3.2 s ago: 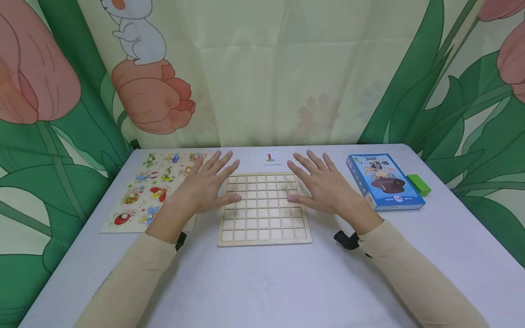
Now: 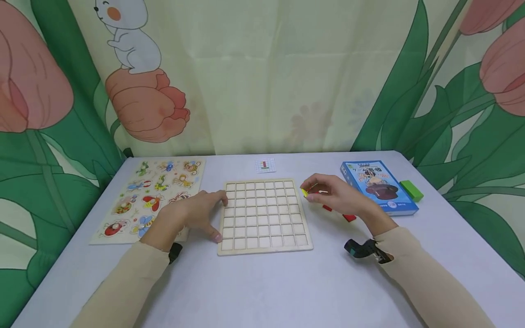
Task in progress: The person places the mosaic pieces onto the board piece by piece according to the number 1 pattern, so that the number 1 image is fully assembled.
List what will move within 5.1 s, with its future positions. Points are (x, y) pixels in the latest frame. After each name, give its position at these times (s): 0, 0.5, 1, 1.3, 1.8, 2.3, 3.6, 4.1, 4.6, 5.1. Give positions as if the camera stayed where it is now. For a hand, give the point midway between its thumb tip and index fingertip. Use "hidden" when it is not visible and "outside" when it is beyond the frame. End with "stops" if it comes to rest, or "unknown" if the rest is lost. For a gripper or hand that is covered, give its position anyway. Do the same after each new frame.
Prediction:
yellow mosaic tile: (304, 192) (291, 181) (270, 175) (262, 179) (252, 185) (250, 191) stops
right hand: (307, 195) (293, 182) (274, 177) (265, 179) (255, 185) (252, 191) (252, 189) (254, 190) (264, 189) (285, 190)

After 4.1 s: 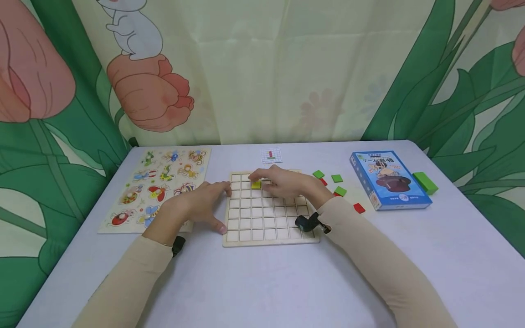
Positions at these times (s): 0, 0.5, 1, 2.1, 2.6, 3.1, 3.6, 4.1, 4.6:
red mosaic tile: (359, 208) (359, 208) (359, 208) (359, 208) (359, 208) (359, 208) (353, 212) (354, 214) (346, 204)
right hand: (259, 183) (270, 182) (292, 183) (334, 190) (344, 201) (350, 210) (352, 213) (354, 215) (348, 206)

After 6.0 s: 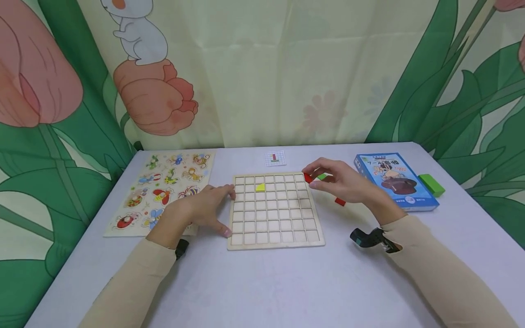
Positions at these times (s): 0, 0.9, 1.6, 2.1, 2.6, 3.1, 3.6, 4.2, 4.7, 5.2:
red mosaic tile: (308, 178) (283, 176) (272, 178) (270, 184) stops
right hand: (310, 181) (285, 178) (276, 181) (273, 185) (274, 186) (274, 185) (281, 183) (296, 181) (310, 185) (322, 189)

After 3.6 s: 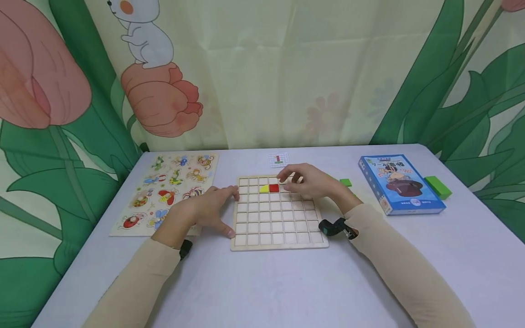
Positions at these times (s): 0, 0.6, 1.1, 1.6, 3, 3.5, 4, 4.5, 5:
red mosaic tile: (345, 204) (345, 204) (345, 204) (345, 204) (345, 204) (349, 210) (343, 197) (335, 190) (327, 186)
right hand: (284, 184) (299, 182) (313, 186) (326, 190) (346, 209) (351, 211) (346, 200) (340, 192) (330, 186)

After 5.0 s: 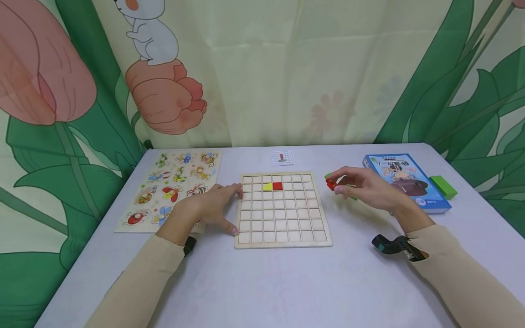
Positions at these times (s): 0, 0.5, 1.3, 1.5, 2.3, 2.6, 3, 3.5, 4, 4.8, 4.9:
red mosaic tile: (331, 185) (317, 181) (297, 179) (291, 179) (279, 184) (278, 190) (277, 193) stops
right hand: (335, 185) (320, 184) (300, 183) (294, 183) (281, 186) (279, 191) (279, 194) (279, 194) (283, 194) (297, 188) (299, 189)

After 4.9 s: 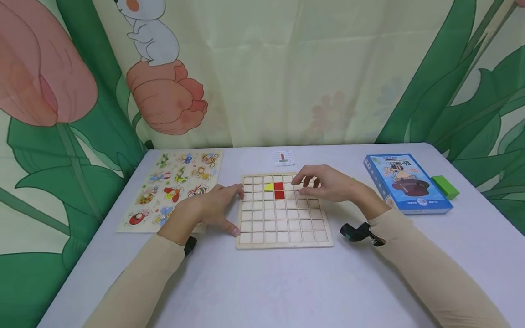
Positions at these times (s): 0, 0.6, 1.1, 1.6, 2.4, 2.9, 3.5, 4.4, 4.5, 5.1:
red mosaic tile: (335, 184) (335, 184) (335, 184) (335, 184) (336, 188) (335, 182) (325, 181) (304, 180) (301, 180) (285, 191)
right hand: (300, 189) (320, 185) (333, 185) (335, 188) (339, 189) (338, 183) (329, 184) (308, 184) (304, 185) (287, 194)

